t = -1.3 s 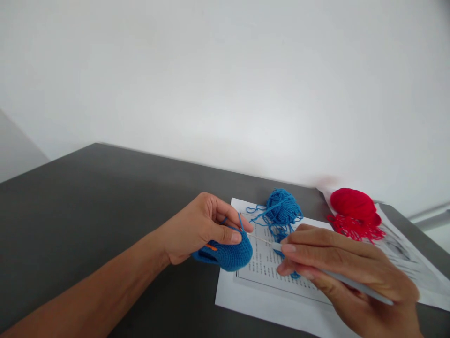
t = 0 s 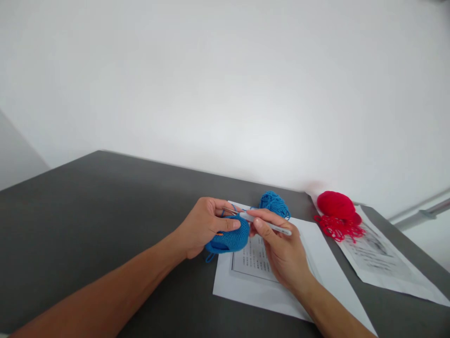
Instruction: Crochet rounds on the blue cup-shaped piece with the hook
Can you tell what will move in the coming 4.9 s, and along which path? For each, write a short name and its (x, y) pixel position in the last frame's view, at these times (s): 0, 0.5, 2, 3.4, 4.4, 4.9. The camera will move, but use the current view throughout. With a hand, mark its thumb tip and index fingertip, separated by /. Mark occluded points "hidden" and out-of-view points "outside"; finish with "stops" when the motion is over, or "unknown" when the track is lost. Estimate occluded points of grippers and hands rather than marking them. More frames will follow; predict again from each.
blue cup-shaped crochet piece: (230, 238) (239, 245) (242, 256) (243, 258) (246, 254) (244, 253)
crochet hook with pale gray handle: (262, 222) (263, 225) (248, 232) hidden (254, 215) (268, 218)
left hand: (254, 226)/(244, 219) (256, 226)/(247, 215) (246, 246)/(240, 230) (240, 238)/(234, 227) (244, 230)/(244, 230) (250, 227)/(243, 216)
right hand: (254, 220)/(249, 213) (248, 225)/(248, 217) (246, 240)/(246, 228) (243, 249)/(239, 238) (248, 210)/(245, 217) (257, 212)/(252, 202)

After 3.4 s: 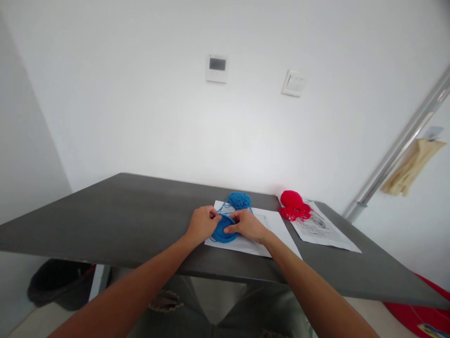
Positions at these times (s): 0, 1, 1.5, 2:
blue cup-shaped crochet piece: (224, 230) (225, 224) (223, 221) (231, 224)
left hand: (222, 218)/(219, 213) (224, 210)/(224, 211) (224, 203)/(222, 200) (235, 201)/(230, 193)
right hand: (223, 221)/(222, 219) (226, 200)/(226, 205) (228, 195)/(227, 193) unknown

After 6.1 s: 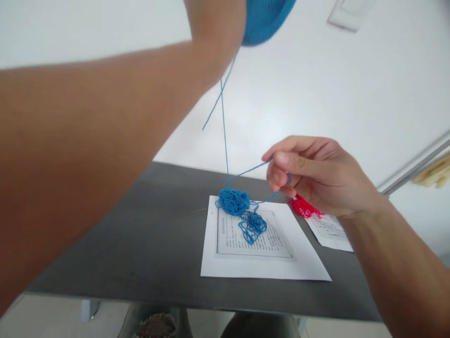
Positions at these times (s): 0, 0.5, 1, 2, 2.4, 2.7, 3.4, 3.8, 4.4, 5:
blue cup-shaped crochet piece: (266, 17) (242, 170) (231, 202) (221, 205) (223, 203) (222, 203) (218, 201) (218, 202) (204, 182) (153, 77)
crochet hook with pale gray handle: hidden (264, 147) (250, 176) (240, 193) (239, 191) (233, 203) (228, 210) (228, 212) (207, 185) (165, 86)
left hand: outside (250, 154)/(234, 160) (238, 181)/(218, 189) (222, 206)/(223, 203) (220, 201)/(219, 196) (226, 198)/(222, 195) (233, 201)/(227, 201) (237, 205)/(231, 202) (216, 187)/(211, 178) (179, 102)/(156, 89)
right hand: (269, 160)/(264, 163) (274, 192)/(262, 189) (261, 167)/(256, 168) (246, 192)/(250, 197) (245, 194)/(245, 195) (232, 213)/(227, 209) (225, 214)/(227, 200) (230, 201)/(235, 192) (246, 189)/(246, 181) (263, 232)/(260, 230)

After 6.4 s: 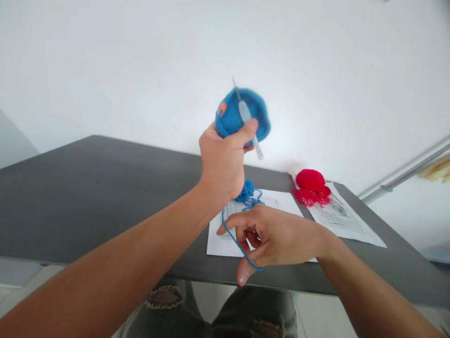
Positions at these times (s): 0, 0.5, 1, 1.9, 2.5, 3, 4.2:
blue cup-shaped crochet piece: (242, 115) (243, 163) (235, 187) (240, 244) (238, 221) (243, 205) (280, 179)
crochet hook with pale gray handle: (247, 117) (245, 167) (235, 190) (233, 246) (236, 222) (243, 209) (280, 190)
left hand: (259, 117)/(248, 119) (263, 165)/(246, 165) (254, 194)/(238, 194) (242, 260)/(243, 244) (242, 234)/(245, 221) (249, 223)/(239, 214) (201, 146)/(202, 132)
right hand: (237, 299)/(218, 243) (234, 300)/(230, 251) (236, 243)/(221, 216) (243, 183)/(242, 175) (260, 170)/(251, 189) (232, 189)/(239, 190) (281, 148)/(286, 152)

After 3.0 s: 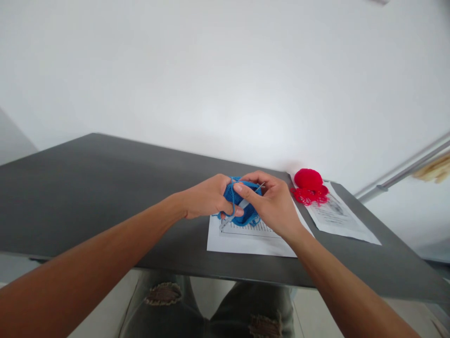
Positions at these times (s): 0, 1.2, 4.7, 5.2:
blue cup-shaped crochet piece: (243, 202) (279, 176) (236, 52) (267, 117)
crochet hook with pale gray handle: (242, 206) (278, 187) (248, 61) (271, 123)
left hand: (248, 219)/(238, 210) (202, 144)/(202, 131) (264, 58)/(232, 5) (289, 114)/(265, 96)
right hand: (232, 187)/(238, 187) (279, 146)/(284, 150) (232, 273)/(213, 265) (233, 297)/(211, 251)

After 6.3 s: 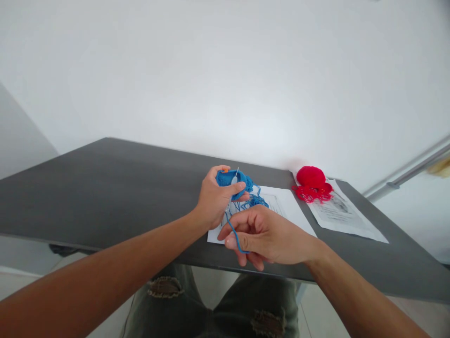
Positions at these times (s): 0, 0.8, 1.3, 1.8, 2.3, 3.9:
blue cup-shaped crochet piece: (233, 183) (242, 224) (236, 234) (236, 221) (231, 207) (211, 195)
crochet hook with pale gray handle: (233, 186) (233, 226) (229, 234) (229, 221) (221, 209) (208, 193)
left hand: (248, 185)/(231, 170) (250, 246)/(259, 213) (227, 261)/(259, 224) (232, 239)/(252, 189) (233, 196)/(242, 177) (228, 211)/(217, 197)
right hand: (218, 244)/(221, 249) (250, 207)/(261, 211) (246, 186)/(252, 185) (245, 198)/(247, 202) (235, 199)/(246, 198) (219, 218)/(238, 232)

